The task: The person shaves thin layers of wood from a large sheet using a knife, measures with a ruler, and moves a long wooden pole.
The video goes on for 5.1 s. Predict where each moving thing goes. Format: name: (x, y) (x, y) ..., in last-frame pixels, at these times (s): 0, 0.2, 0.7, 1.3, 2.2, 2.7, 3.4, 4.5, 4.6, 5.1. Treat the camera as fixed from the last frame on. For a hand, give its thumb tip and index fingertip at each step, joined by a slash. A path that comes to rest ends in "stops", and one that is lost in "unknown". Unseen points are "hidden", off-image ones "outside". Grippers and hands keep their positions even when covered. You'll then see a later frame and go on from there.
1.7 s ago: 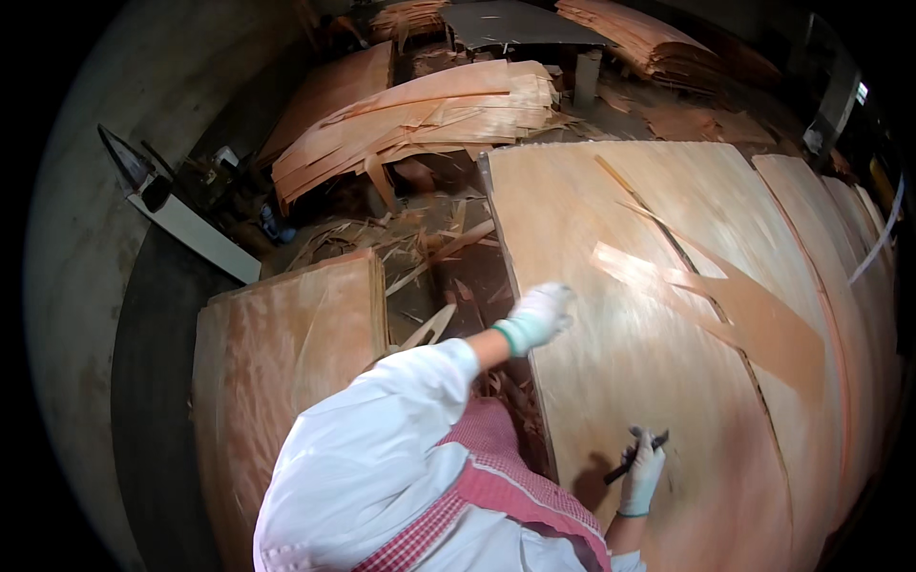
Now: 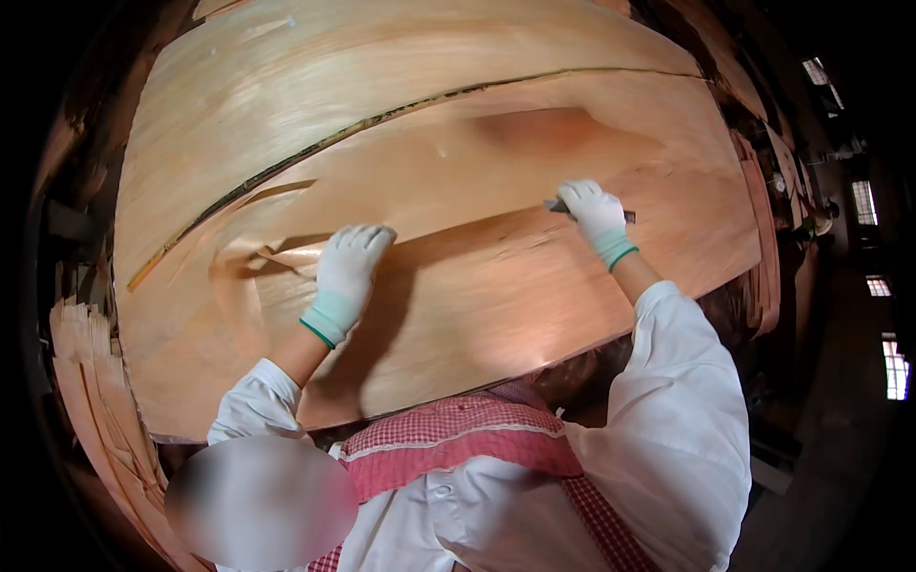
dark flat knife: (590, 212) (583, 243) (583, 233) (545, 253) (634, 227) (650, 209) (668, 81) (643, 34) (665, 42) outside
long split veneer strip: (437, 193) (435, 224) (454, 234) (462, 231) (456, 234) (500, 212) (475, 169) (312, 122) (336, 99) (301, 119)
left hand: (371, 254)/(389, 233) (404, 288)/(416, 259) (434, 248)/(429, 237) (453, 249)/(430, 235) (454, 250)/(424, 231) (453, 263)/(453, 249) (459, 253)/(459, 247) (369, 117)/(364, 113) (390, 69)/(386, 66) outside
right hand: (570, 204)/(567, 195) (565, 244)/(562, 232) (577, 238)/(579, 236) (549, 251)/(552, 248) (625, 232)/(629, 230) (638, 195)/(637, 198) (657, 51)/(653, 54) (639, 9)/(635, 13) (633, 2)/(623, 10) outside

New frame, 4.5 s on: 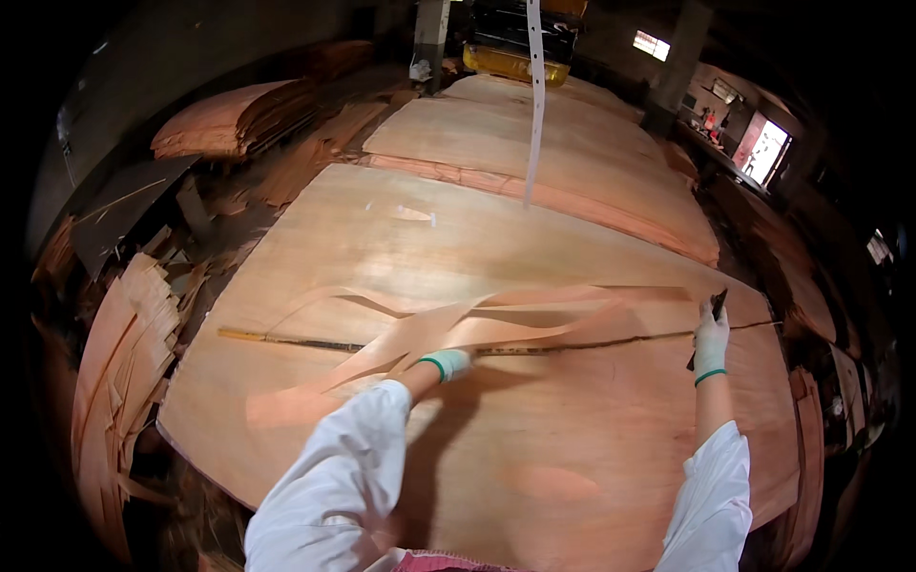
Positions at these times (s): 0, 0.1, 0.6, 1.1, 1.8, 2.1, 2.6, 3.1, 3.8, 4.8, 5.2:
dark flat knife: (708, 326) (724, 333) (610, 297) (537, 204) (651, 357) (627, 403) (791, 530) outside (557, 537) (635, 501) outside
long split veneer strip: (437, 329) (461, 331) (517, 320) stops
white perforated tape strip: (537, 114) (537, 114) (495, 174) (455, 259) (549, 300) (544, 371) (673, 464) (539, 524) (541, 525) (592, 544) outside
left hand: (480, 354)/(477, 347) (506, 333)/(505, 326) (524, 200)/(536, 206) (476, 418)/(487, 415) (323, 312)/(328, 313) (558, 276)/(591, 285) (807, 484)/(814, 452) (543, 479)/(542, 465) (506, 484)/(504, 465) (595, 514)/(607, 497) (590, 506)/(599, 490)
right hand: (709, 301)/(707, 303) (705, 295)/(697, 302) (606, 245)/(595, 246) (523, 111)/(512, 131) (662, 251)/(624, 265) (629, 326)/(604, 333) (851, 485)/(858, 428) (566, 551)/(557, 556) (541, 517)/(542, 519) (623, 499)/(631, 500) outside

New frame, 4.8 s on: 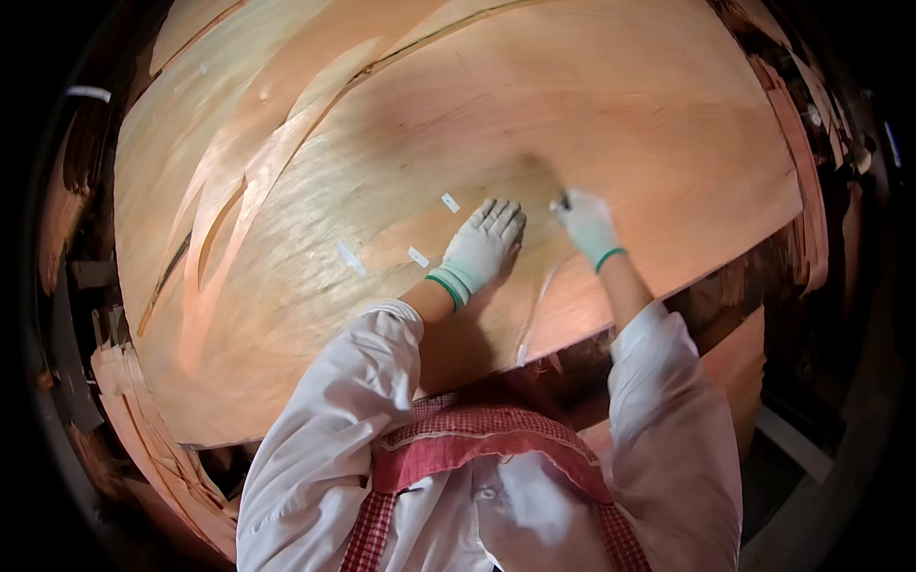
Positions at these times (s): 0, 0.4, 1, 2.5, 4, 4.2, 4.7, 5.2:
dark flat knife: (565, 204) (736, 338) (776, 397) (831, 274) (795, 224) (786, 215) (659, 168) (662, 146)
white perforated tape strip: (547, 279) (700, 322) (775, 374) (815, 256) (788, 225) (777, 211) (633, 154) (635, 127)
left hand: (514, 245)/(517, 215) (503, 236)/(504, 209) (474, 225)/(474, 195) (626, 232)/(615, 200) (790, 233)/(781, 213) (779, 213)/(775, 206) (587, 102)/(579, 99) (592, 114)/(582, 92)
right hand: (546, 208)/(560, 205) (772, 320)/(767, 319) (807, 396)/(806, 391) (850, 261)/(846, 258) (789, 221)/(790, 216) (781, 211)/(780, 202) (636, 151)/(638, 157) (639, 126)/(638, 131)

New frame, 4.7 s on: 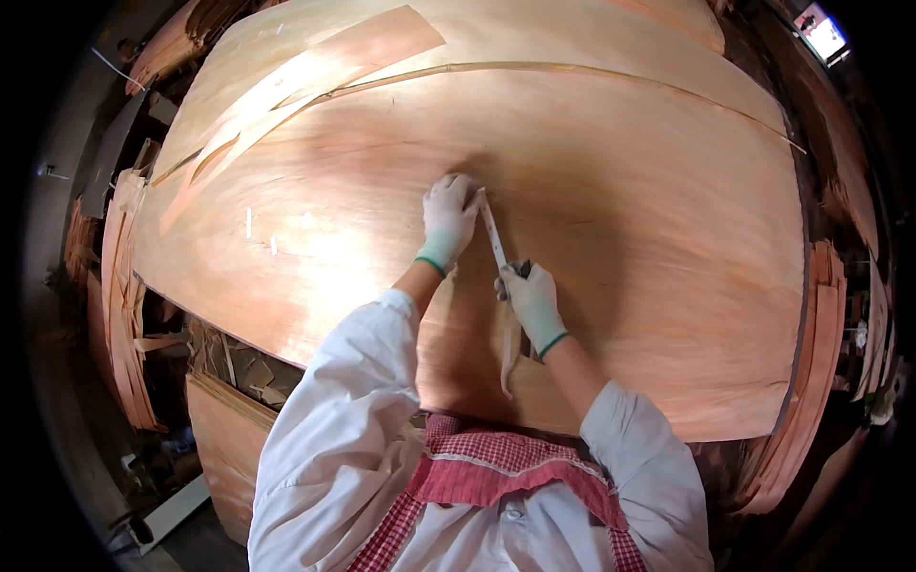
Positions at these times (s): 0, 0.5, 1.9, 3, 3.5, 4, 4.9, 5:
dark flat knife: (527, 303) (569, 284) (769, 473) (791, 321) hidden hidden hidden hidden
white perforated tape strip: (502, 272) (549, 242) (791, 473) (802, 308) (795, 333) hidden hidden hidden
left hand: (482, 196)/(477, 189) (499, 212)/(501, 185) (770, 459)/(772, 452) (767, 288)/(771, 271) (783, 312)/(784, 304) (781, 333)/(783, 313) (722, 332)/(718, 317) (638, 398)/(629, 385)
right hand: (505, 270)/(506, 278) (550, 248)/(552, 254) (768, 463)/(776, 460) (790, 314)/(787, 317) (785, 343)/(784, 343) (773, 340)/(776, 335) (787, 354)/(785, 354) (782, 361)/(780, 365)

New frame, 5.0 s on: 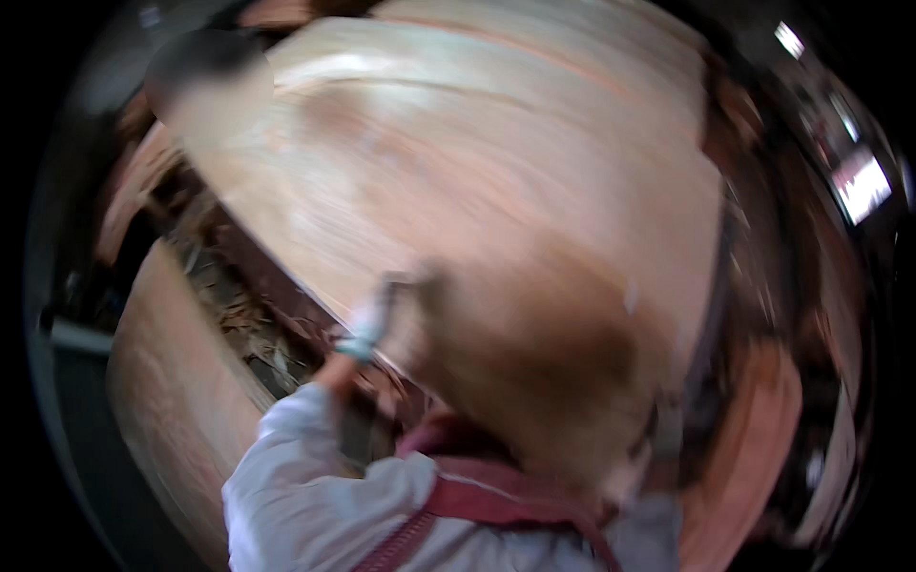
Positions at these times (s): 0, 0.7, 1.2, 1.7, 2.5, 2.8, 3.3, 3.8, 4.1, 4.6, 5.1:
dark flat knife: hidden (573, 406) (560, 426) (342, 179) (217, 127) (168, 128) (145, 131) (136, 140) (128, 147) (103, 190) (94, 197)
long crooked wooden pole: hidden hidden hidden hidden hidden (63, 268) (63, 268) (63, 268) (63, 268) (63, 268) (44, 269)
large reddish veneer sheet: (179, 400) (179, 400) (179, 400) (179, 400) (97, 276) (101, 276) (99, 255) (173, 348) stops
left hand: (411, 297)/(413, 290) (319, 388)/(324, 379) (282, 345)/(284, 341) (243, 349)/(246, 351) (176, 284)/(180, 287) (165, 285)/(170, 288) (155, 254)/(158, 254) (97, 238)/(98, 239) (73, 262)/(73, 266) (57, 292)/(56, 299) (65, 299)/(67, 304)
right hand: (660, 398)/(657, 407) (569, 361)/(568, 375) (580, 389)/(577, 390) (331, 154)/(334, 155) (209, 119)/(212, 122) (162, 127)/(164, 130) (139, 133)/(142, 136) (131, 141)/(133, 144) (123, 148)/(125, 150) (100, 191)/(104, 190) (93, 198)/(95, 199)

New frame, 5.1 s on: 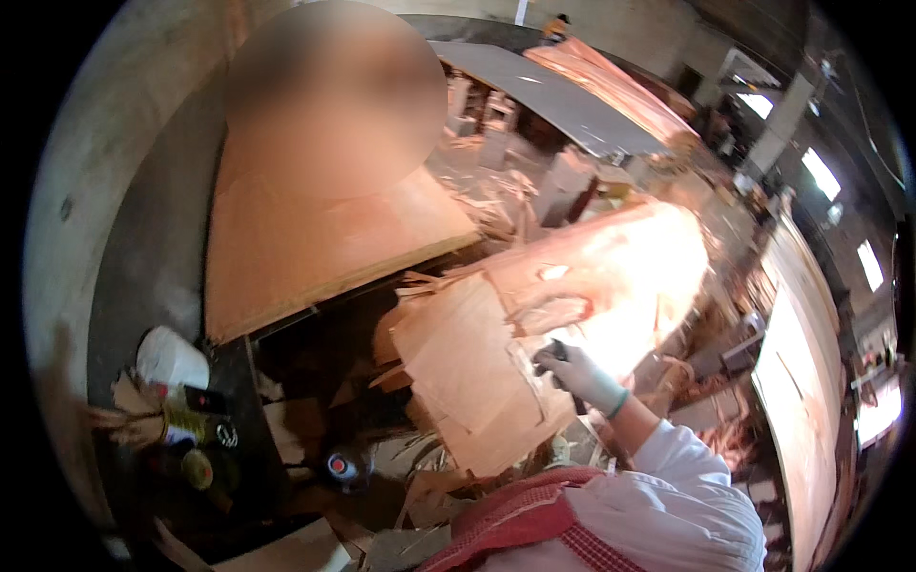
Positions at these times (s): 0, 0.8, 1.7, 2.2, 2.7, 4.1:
dark flat knife: (568, 375) (697, 336) (791, 309) (804, 304) (805, 276) (822, 227)
long crooked wooden pole: hidden (692, 206) (751, 299) (766, 285) (793, 296) (822, 235)
left hand: (156, 519)/(155, 519) (662, 359)/(653, 368) (714, 225)/(713, 219) (728, 201)/(730, 199) (745, 237)/(743, 237) (792, 240)/(791, 244)
right hand: (541, 357)/(538, 362) (697, 340)/(688, 333) (803, 299)/(800, 299) (815, 300)/(812, 299) (812, 272)/(811, 273) (828, 223)/(828, 228)

